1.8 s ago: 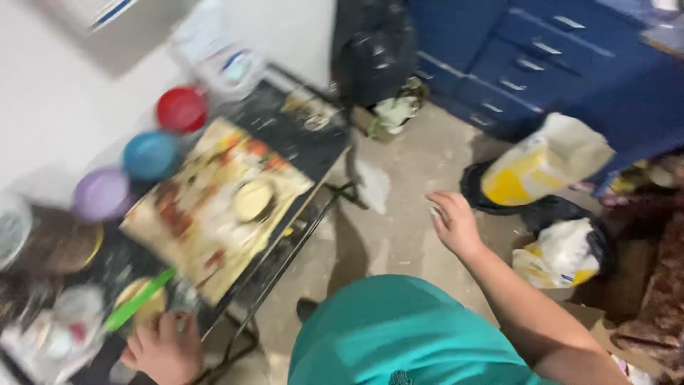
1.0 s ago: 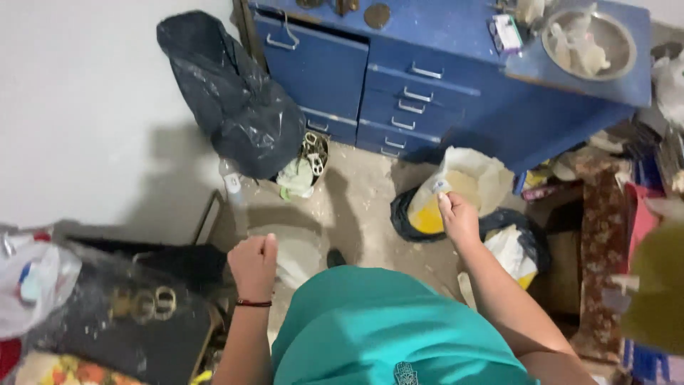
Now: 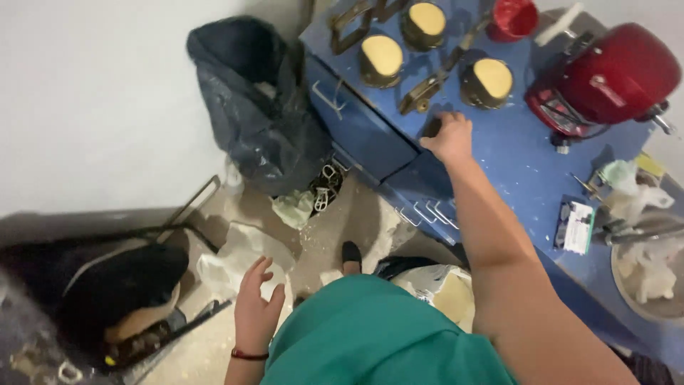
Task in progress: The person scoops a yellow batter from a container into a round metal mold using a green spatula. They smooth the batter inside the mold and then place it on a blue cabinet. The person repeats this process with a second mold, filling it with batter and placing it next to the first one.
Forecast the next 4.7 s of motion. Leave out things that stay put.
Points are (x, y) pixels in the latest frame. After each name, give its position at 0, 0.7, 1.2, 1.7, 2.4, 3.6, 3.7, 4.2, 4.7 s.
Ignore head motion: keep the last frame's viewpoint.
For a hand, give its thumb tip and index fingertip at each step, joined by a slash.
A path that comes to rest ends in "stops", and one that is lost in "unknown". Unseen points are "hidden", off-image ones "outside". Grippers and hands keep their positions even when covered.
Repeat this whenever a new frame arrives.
round brass lid: (435, 128) outside outside outside outside outside outside outside outside
left hand: (279, 286)/(271, 260) outside outside outside outside outside outside outside outside
right hand: (424, 142)/(438, 115) outside outside outside outside outside outside outside outside

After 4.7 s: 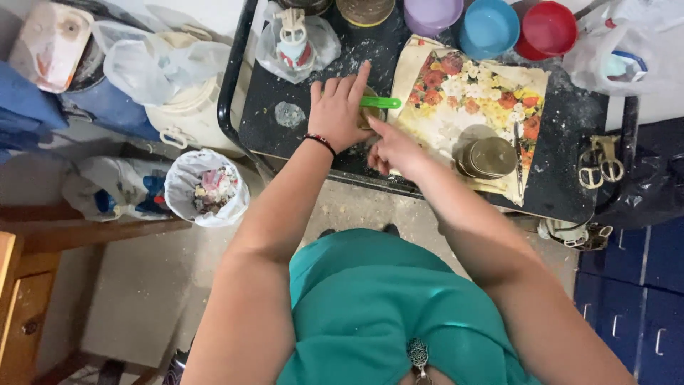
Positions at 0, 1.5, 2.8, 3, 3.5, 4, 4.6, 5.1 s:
left hand: (374, 126)/(364, 63) (459, 193)/(465, 167) (482, 157)/(464, 126) (476, 155)/(455, 126) (487, 155)/(461, 130) (418, 121)/(405, 106) (360, 151)/(370, 72) (371, 136)/(365, 71)
right hand: (379, 155)/(369, 117) (538, 222)/(559, 185) (506, 157)/(512, 144) (499, 158)/(504, 145) (498, 158)/(500, 140) (501, 164)/(471, 164) (379, 143)/(354, 127) (371, 156)/(360, 126)

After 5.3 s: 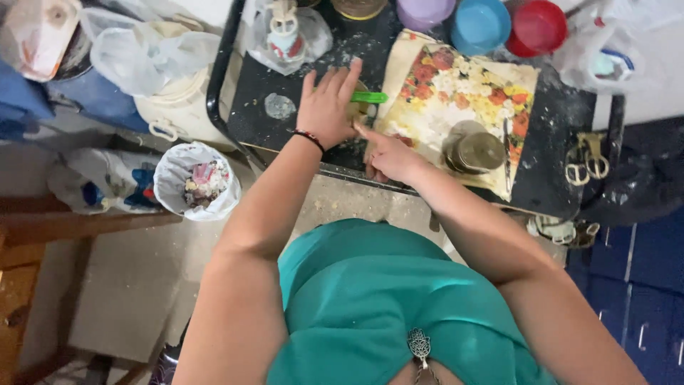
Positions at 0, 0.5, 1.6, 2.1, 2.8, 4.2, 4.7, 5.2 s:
left hand: (359, 124)/(356, 61) (492, 151)/(468, 133) (349, 137)/(355, 115) (340, 122)/(338, 123) (473, 150)/(451, 118) (353, 142)/(350, 56) (356, 135)/(358, 65) (363, 133)/(357, 62)
right hand: (375, 159)/(355, 122) (494, 212)/(508, 173) (514, 210)/(536, 172) (504, 194)/(523, 156) (487, 147)/(494, 135) (423, 140)/(390, 122) (376, 126)/(350, 121) (383, 166)/(363, 132)

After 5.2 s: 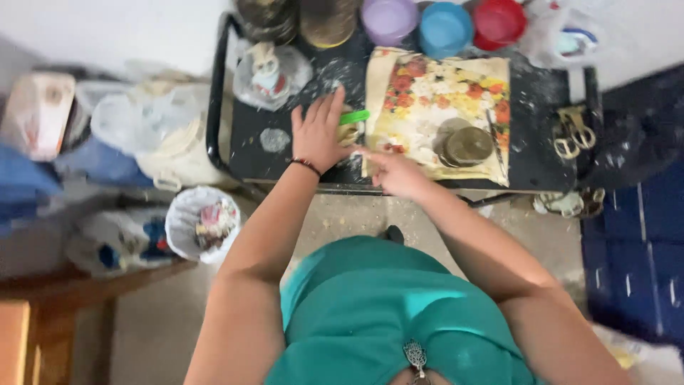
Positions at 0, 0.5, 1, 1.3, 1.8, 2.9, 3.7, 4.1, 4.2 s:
metal screw clamp frame: hidden hidden hidden outside outside outside (576, 273) (487, 333) (468, 325)
left hand: (356, 150)/(339, 88) (437, 206)/(438, 161) (683, 317)/outside outside outside outside (610, 291)/(589, 275) (511, 347)/(498, 339) (489, 337)/(480, 331)
right hand: (381, 177)/(356, 149) (576, 280)/(608, 249) outside outside outside outside (672, 282)/(648, 265) (531, 208)/(532, 174) (509, 182)/(513, 131)

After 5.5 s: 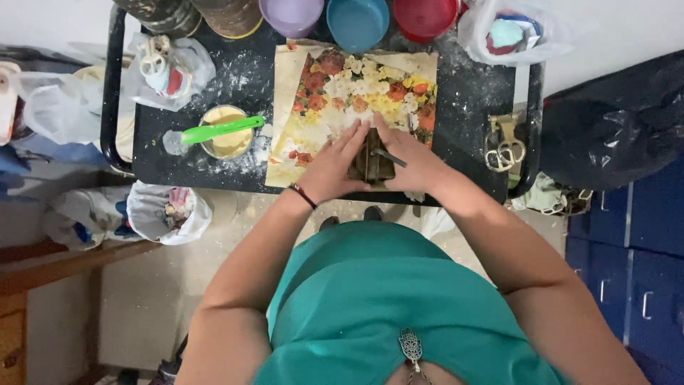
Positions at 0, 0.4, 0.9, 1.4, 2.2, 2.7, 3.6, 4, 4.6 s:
round brass lid: (373, 160) (369, 157) (367, 157) (367, 157) (362, 154) (369, 161) (380, 146) (374, 137) (373, 141)
round metal mold: (373, 164) (370, 160) (368, 159) (368, 159) (363, 157) (370, 163) (380, 149) (375, 141) (374, 144)
metal screw clamp frame: (373, 156) (367, 156) (367, 156) (365, 158) (358, 151) (363, 159) (377, 134) stops
left hand: (366, 189)/(367, 122) (365, 190)/(372, 127) (365, 187)/(375, 128) (363, 184)/(373, 128) (365, 184)/(374, 129) (368, 190)/(375, 134) (383, 145)/(369, 129) (381, 138)/(361, 125) (356, 155)/(342, 128)
right hand: (380, 178)/(370, 108) (372, 179)/(400, 107) (383, 166)/(406, 95) (371, 145)/(384, 145) (349, 196)/(358, 187) (374, 151)/(382, 140) (386, 136)/(395, 116) (381, 133)/(403, 127) (379, 91)/(399, 92)

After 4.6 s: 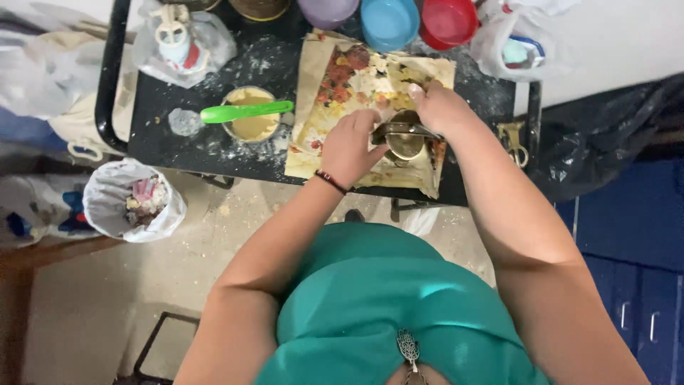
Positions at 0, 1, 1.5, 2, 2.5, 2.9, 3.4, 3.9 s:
left hand: (384, 150)/(376, 121) (278, 131)/(248, 70) (274, 145)/(247, 73) (267, 150)/(244, 82) (264, 157)/(234, 84) (286, 151)/(257, 71) (283, 141)/(256, 73) (283, 139)/(254, 69)
right hand: (413, 90)/(427, 93) (317, 165)/(301, 162) (434, 160)/(432, 159) (419, 144)/(423, 159) (389, 146)/(377, 154) (288, 152)/(264, 130) (294, 145)/(262, 127) (318, 161)/(282, 140)

